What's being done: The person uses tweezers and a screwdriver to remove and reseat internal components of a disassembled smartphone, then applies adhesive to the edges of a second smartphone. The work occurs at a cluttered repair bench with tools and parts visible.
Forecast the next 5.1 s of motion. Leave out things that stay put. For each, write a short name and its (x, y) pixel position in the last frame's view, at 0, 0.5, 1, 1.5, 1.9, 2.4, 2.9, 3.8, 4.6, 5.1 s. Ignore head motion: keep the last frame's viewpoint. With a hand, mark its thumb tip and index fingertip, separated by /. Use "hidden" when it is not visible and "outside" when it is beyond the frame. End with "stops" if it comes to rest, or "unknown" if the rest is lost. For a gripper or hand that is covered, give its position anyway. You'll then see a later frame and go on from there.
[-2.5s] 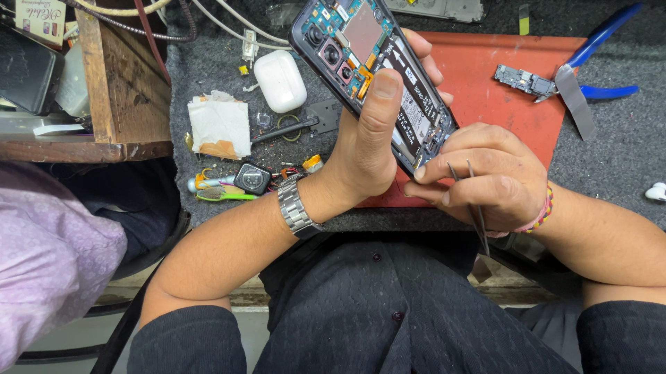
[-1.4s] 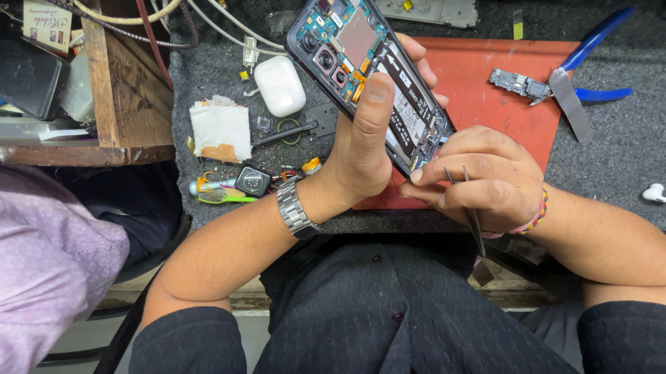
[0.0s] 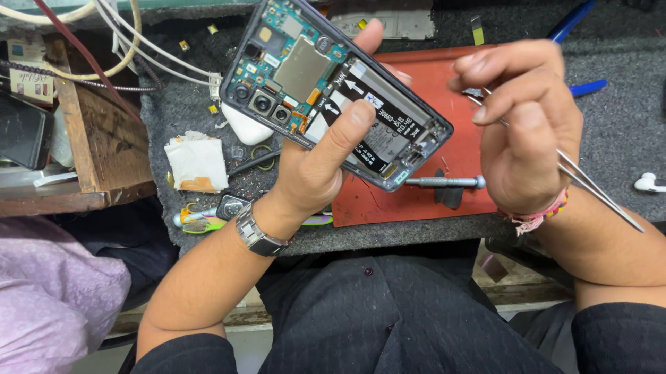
dark smartphone with exposed internals: (336, 91) (356, 84) (420, 146) (392, 145) (403, 158) (403, 167) (405, 161) (410, 164) (411, 162) (400, 151)
metal tweezers: (560, 162) (559, 85) (553, 86) (512, 151) (491, 192) (508, 194) (508, 199) (488, 193) (523, 189) (606, 129)
left hand: (367, 108)/(367, 43) (399, 136)/(353, 25) (367, 85)/(458, 130) (373, 85)/(428, 144) (387, 106)/(442, 151) (394, 124)/(415, 73) (392, 125)/(416, 76) (403, 128)/(425, 73) (397, 115)/(431, 89) (373, 93)/(438, 131)
right hand: (538, 111)/(488, 111) (468, 69)/(442, 77) (476, 65)/(460, 78) (446, 88)/(454, 79) (414, 140)/(444, 128) (422, 148)/(443, 142) (429, 140)/(475, 141) (432, 144)/(478, 144) (439, 173)/(476, 142) (492, 92)/(526, 68)

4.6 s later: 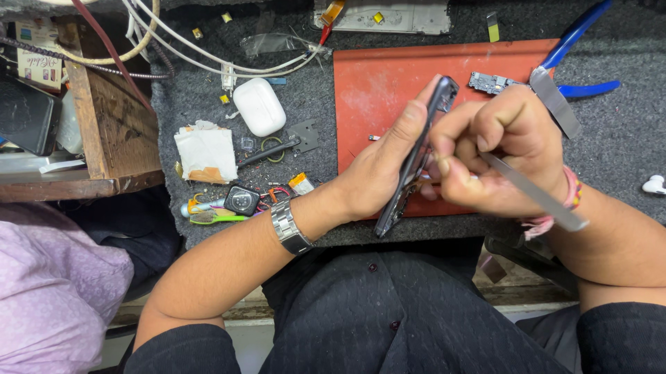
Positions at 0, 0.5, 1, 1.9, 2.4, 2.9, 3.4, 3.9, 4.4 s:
dark smartphone with exposed internals: (416, 156) (407, 144) (411, 154) (413, 154) (413, 154) (415, 154) (424, 157) (398, 129) (408, 148)
metal tweezers: (522, 185) (603, 132) (494, 191) (500, 188) (501, 193) (508, 189) (481, 194) (551, 193) (483, 191)
left hand: (407, 109)/(439, 86) (386, 86)/(444, 128) (398, 113)/(421, 72) (408, 113)/(424, 61) (407, 115)/(425, 65) (407, 120)/(426, 64) (415, 131)/(427, 72) (375, 76)/(427, 126) (394, 96)/(448, 143)
right hand: (443, 166)/(481, 139) (500, 92)/(533, 71) (420, 129)/(445, 115) (425, 137)/(446, 124) (424, 139)/(447, 129) (438, 132)/(480, 127) (434, 137)/(479, 143) (464, 171)/(483, 152) (418, 138)/(439, 128)

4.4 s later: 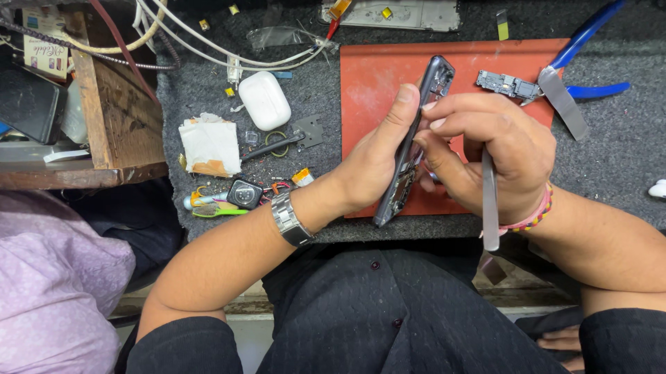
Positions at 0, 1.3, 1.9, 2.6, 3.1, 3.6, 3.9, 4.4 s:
metal tweezers: (489, 187) (502, 201) (496, 220) (499, 208) (510, 202) (495, 204) (478, 218) (481, 216)
left hand: (400, 89)/(453, 139) (404, 97)/(458, 150) (407, 100)/(449, 155) (411, 91)/(452, 154) (413, 96)/(439, 51) (403, 94)/(454, 137) (402, 90)/(452, 146) (415, 90)/(448, 157)
right hand: (424, 132)/(445, 121) (416, 150)/(446, 142) (416, 163)/(436, 154) (426, 156)/(451, 148) (433, 138)/(470, 133) (428, 142)/(464, 144) (423, 148)/(454, 154) (434, 143)/(464, 150)

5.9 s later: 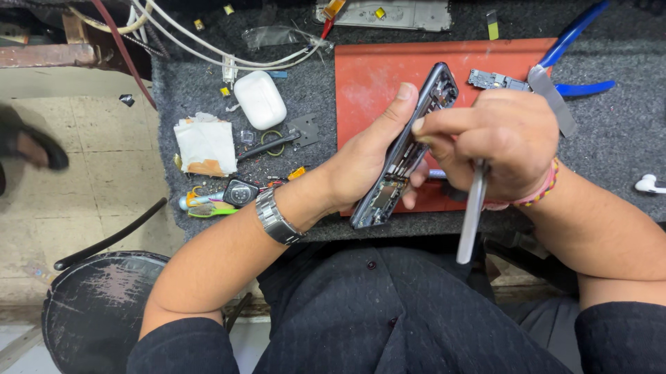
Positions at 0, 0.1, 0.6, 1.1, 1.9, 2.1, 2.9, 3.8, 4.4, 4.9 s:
dark smartphone with exposed internals: (405, 146) (407, 149) (408, 148) (407, 149) (406, 141) (406, 142) (407, 138) (409, 129) (430, 99) (419, 110)
metal tweezers: (476, 199) (478, 210) (466, 227) (473, 215) (460, 221) (455, 238) (470, 214) (472, 205) (468, 192) (482, 160)
left hand: (399, 88)/(436, 150) (400, 90)/(437, 154) (405, 90)/(439, 158) (406, 87)/(443, 151) (395, 85)/(437, 147) (401, 81)/(444, 149) (401, 80)/(439, 149) (404, 71)/(446, 131) (447, 16)/(474, 81) (420, 36)/(457, 106)
right hand: (424, 141)/(454, 147) (424, 135)/(461, 144) (419, 154)/(450, 163) (419, 142)/(451, 146) (409, 171)/(440, 164) (408, 169)/(436, 172) (412, 168)/(443, 163) (408, 149)/(443, 156) (415, 146)/(446, 139) (427, 122)/(457, 125)

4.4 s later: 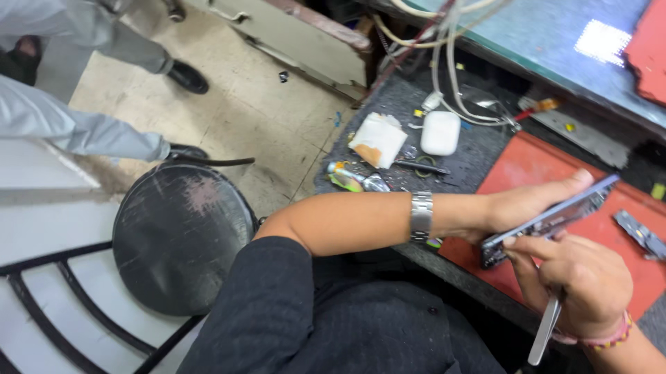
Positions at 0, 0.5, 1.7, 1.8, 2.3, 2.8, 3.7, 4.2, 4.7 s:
dark smartphone with exposed internals: (549, 220) (537, 223) (543, 205) (545, 212) (556, 201) (552, 220) (531, 248) stops
metal tweezers: (548, 318) (580, 298) (606, 244) (615, 254) (611, 276) (589, 297) (540, 354) (540, 357) (556, 343)
left hand: (603, 167)/(593, 230) (574, 169)/(570, 241) (591, 156)/(586, 237) (598, 159)/(581, 242) (588, 148)/(582, 193) (604, 158)/(568, 228) (574, 199)/(566, 261) (573, 202)/(565, 269) (559, 206)/(556, 267)
right hand: (514, 249)/(552, 260) (539, 237)/(571, 254) (540, 205)/(555, 193) (544, 211)/(558, 204) (552, 229)/(570, 226) (537, 241)/(555, 237) (506, 275)/(522, 274) (511, 274)/(523, 276) (509, 272)/(524, 271)

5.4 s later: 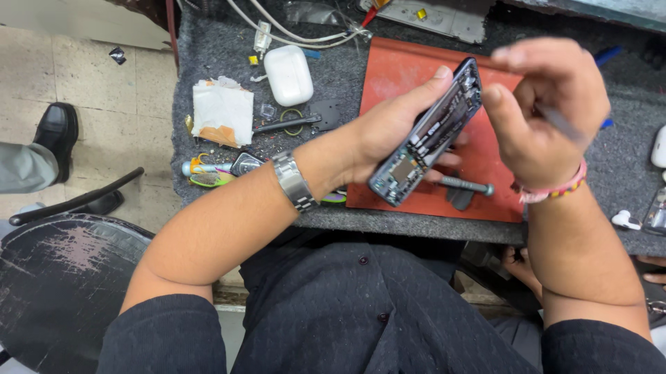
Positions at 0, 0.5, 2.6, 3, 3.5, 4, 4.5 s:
dark smartphone with exposed internals: (427, 133) (434, 116) (436, 91) stops
metal tweezers: (557, 122) (568, 46) (492, 37) (477, 39) (501, 52) stops
gold smartphone with black screen: hidden hidden hidden (173, 102) (402, 66) (405, 155) (408, 163)
left hand: (441, 70)/(473, 119) (411, 21)/(449, 99) outside (214, 117)/(185, 60) (399, 79)/(432, 63) (419, 157)/(438, 137) (430, 173)/(447, 142)
right hand: (494, 87)/(519, 64) (492, 69)/(481, 65) (489, 53)/(499, 46) (484, 56)/(500, 49) (472, 68)/(480, 68) (450, 148)/(519, 118) (442, 165)/(526, 151)

